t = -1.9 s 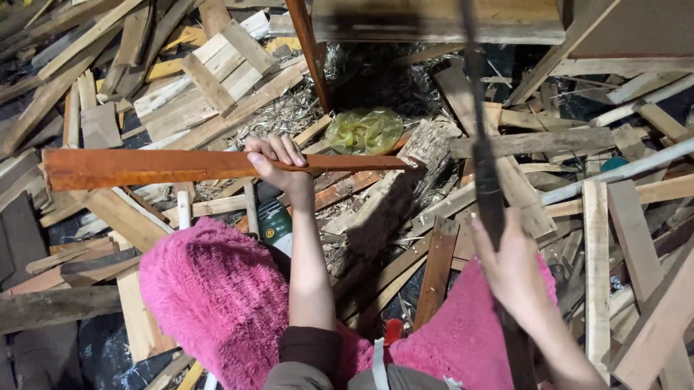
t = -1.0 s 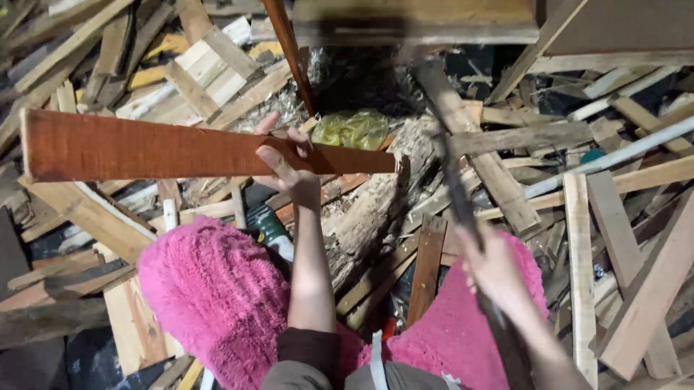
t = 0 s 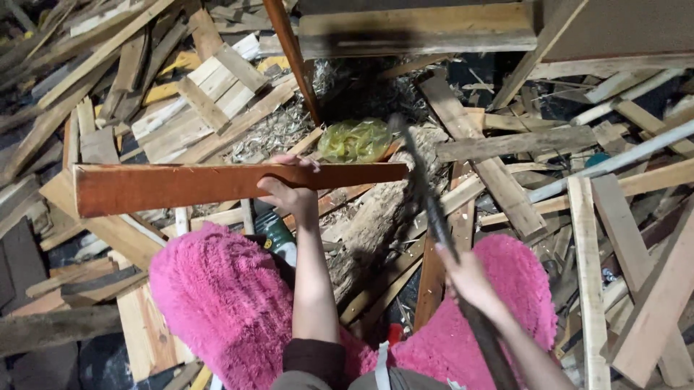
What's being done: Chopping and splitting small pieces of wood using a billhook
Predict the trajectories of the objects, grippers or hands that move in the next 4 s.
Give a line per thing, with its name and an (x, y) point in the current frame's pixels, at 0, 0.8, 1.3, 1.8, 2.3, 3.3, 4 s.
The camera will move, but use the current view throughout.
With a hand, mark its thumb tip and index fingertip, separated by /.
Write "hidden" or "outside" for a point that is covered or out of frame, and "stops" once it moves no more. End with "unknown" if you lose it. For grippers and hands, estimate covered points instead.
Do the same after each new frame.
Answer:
long-handled billhook: (445, 238) (445, 257) (533, 192) (442, 256) (441, 255) (462, 212) (455, 242)
left hand: (262, 185)/(289, 157) (257, 180)/(286, 158) (234, 172)/(257, 161) (240, 172)/(252, 157) (259, 149)/(232, 142) (238, 174)/(246, 175) (240, 165)/(252, 168)
right hand: (440, 243)/(447, 259) (441, 237)/(437, 269) (513, 211)/(500, 241) (437, 254)/(436, 276) (435, 276)/(440, 266) (474, 264)/(473, 255) (462, 270)/(464, 275)

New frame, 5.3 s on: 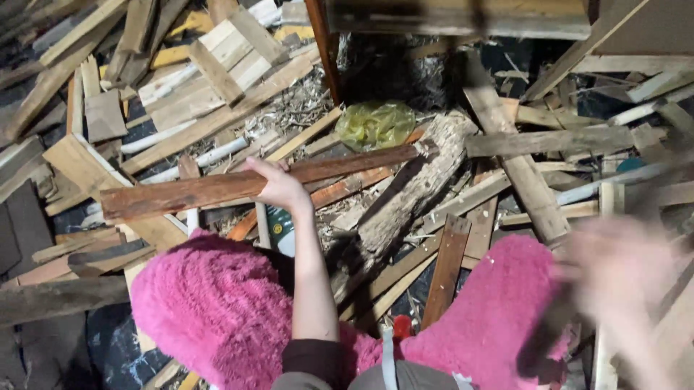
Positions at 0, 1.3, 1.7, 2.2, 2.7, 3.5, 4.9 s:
long-handled billhook: (591, 255) (458, 238) (454, 252) (489, 244) (469, 226) (500, 204) (511, 202)
reddish-brown wooden plank: (271, 179) (276, 180) (275, 176) (298, 138) (340, 91) (345, 101) (318, 119)
left hand: (251, 158)/(260, 162) (274, 158)/(287, 161) (283, 153)/(301, 161) (315, 114)/(332, 123) (355, 78)/(348, 68) (353, 77)/(356, 83) (334, 98)/(348, 107)
right hand: (590, 250)/(580, 243) (463, 270)/(474, 280) (459, 279)/(462, 285) (475, 251)/(489, 252) (472, 249)/(471, 266) (496, 241)/(496, 259) (506, 251)/(503, 267)

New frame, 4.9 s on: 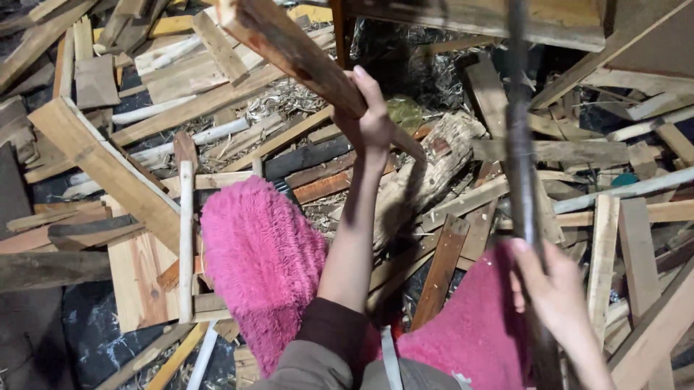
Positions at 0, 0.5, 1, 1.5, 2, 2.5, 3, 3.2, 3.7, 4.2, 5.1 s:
long-handled billhook: (524, 195) (462, 239) (529, 211) (494, 223) (461, 257) (470, 251) (480, 235) (459, 245) (476, 246) (463, 246) (488, 229)
reddish-brown wooden plank: (342, 92) (342, 83) (327, 95) (334, 103) (343, 117) (279, 112) (309, 172) (309, 180) (318, 189) (316, 187) (326, 187)
left hand: (362, 71)/(374, 82) (358, 69)/(366, 75) (346, 77)/(353, 81) (353, 88)/(361, 87) (367, 98)/(375, 106) (285, 88)/(299, 99) (250, 170)/(267, 166) (259, 176)/(270, 174) (265, 188)/(281, 189) (286, 181)/(281, 198) (292, 193)/(291, 211)
right hand: (515, 243)/(509, 259) (467, 244)/(469, 274) (511, 231)/(508, 250) (492, 244)/(488, 264) (464, 259)/(470, 282) (470, 273)/(471, 289) (471, 274)/(471, 281) (460, 277)/(460, 277) (472, 262)/(483, 263) (458, 263)/(463, 271) (474, 248)/(488, 250)

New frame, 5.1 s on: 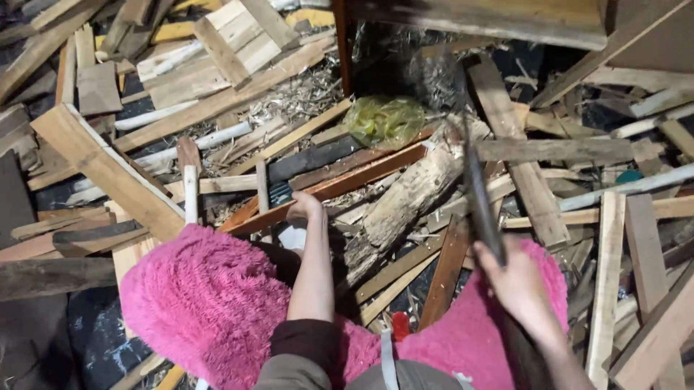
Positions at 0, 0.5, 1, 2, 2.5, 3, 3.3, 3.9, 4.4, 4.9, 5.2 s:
long-handled billhook: (488, 233) (468, 251) (475, 247) (539, 193) (493, 233) (472, 254) (482, 246) (509, 235) (526, 214) (472, 257) (554, 201)
reddish-brown wooden plank: (327, 191) (328, 191) (331, 195) (328, 194) (327, 195) (327, 188) (330, 192) (342, 196) (338, 196) stops
left hand: (294, 197)/(292, 215) (294, 195)/(289, 209) (290, 201)/(286, 219) (289, 200)/(284, 214) (288, 199)/(287, 212) (291, 197)/(284, 209) (289, 198)/(288, 213) (295, 212)/(298, 221) (290, 206)/(291, 221) (292, 202)/(291, 214) (286, 204)/(286, 222)
right hand: (474, 253)/(489, 254) (468, 274)/(473, 285) (469, 273)/(475, 276) (502, 238)/(523, 240) (479, 257)/(489, 263) (467, 272)/(476, 289) (478, 273)/(482, 289) (488, 254)/(496, 251) (505, 248)/(519, 263) (467, 267)/(474, 290) (528, 248)/(540, 242)

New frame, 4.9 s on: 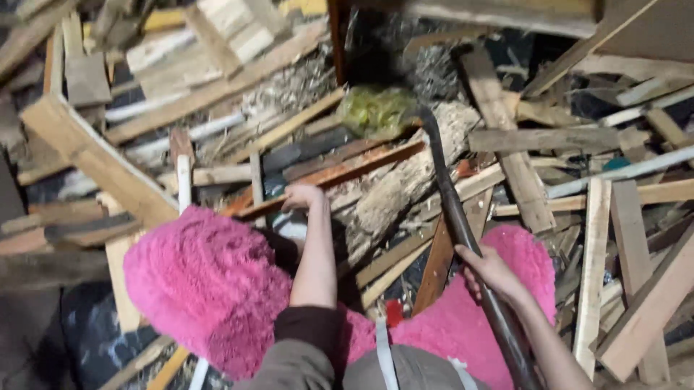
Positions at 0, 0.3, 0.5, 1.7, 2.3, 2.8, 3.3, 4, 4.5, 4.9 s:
long-handled billhook: (464, 236) (545, 177) (480, 223) (466, 226) (465, 241) (562, 177) (464, 238) (457, 233) (462, 240) (490, 255)
reddish-brown wooden plank: (331, 180) (329, 177) (332, 175) (331, 173) (330, 181) (327, 181) (326, 180) (327, 173) (340, 149) (378, 171)
left hand: (285, 186)/(285, 198) (280, 188)/(280, 206) (283, 184)/(285, 197) (284, 185)/(282, 199) (284, 186)/(279, 204) (279, 189)/(280, 203) (285, 187)/(280, 204) (281, 186)/(277, 199) (278, 143)/(287, 137) (281, 112)/(298, 89)
right hand: (459, 246)/(466, 268) (518, 224)/(529, 218) (463, 234)/(481, 240) (461, 242)/(468, 262) (452, 252)/(469, 259) (527, 210)/(534, 222) (461, 238)/(463, 259) (452, 240)/(459, 256) (451, 247)/(463, 247) (534, 257)/(517, 209)

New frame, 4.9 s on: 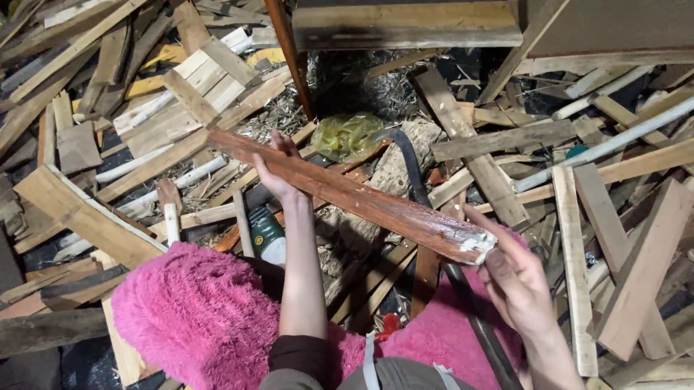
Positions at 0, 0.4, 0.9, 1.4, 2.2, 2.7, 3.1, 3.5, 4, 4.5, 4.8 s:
long-handled billhook: (453, 271) (453, 271) (453, 271) (432, 246) (418, 214) (426, 230) (441, 178) (437, 224) (433, 229) (455, 174) (426, 224)
reddish-brown wooden plank: (347, 195) (361, 198) (393, 202) (352, 170) (330, 218) stops
left hand: (257, 154)/(270, 131) (272, 145)/(264, 162) (371, 175)/(350, 160) (374, 170)/(364, 154) (356, 209)/(348, 203) (356, 204)/(343, 199) (356, 202)/(343, 196) (358, 203)/(346, 204) stops
right hand: (488, 253)/(470, 212) (481, 247)/(478, 209) (467, 243)/(470, 222) (437, 254)/(432, 252) (434, 237)/(446, 211) (448, 262)/(453, 241) (460, 232)/(476, 221) (441, 251)/(451, 241) (438, 255)/(450, 242) (464, 211)/(478, 193) (435, 248)/(449, 232)

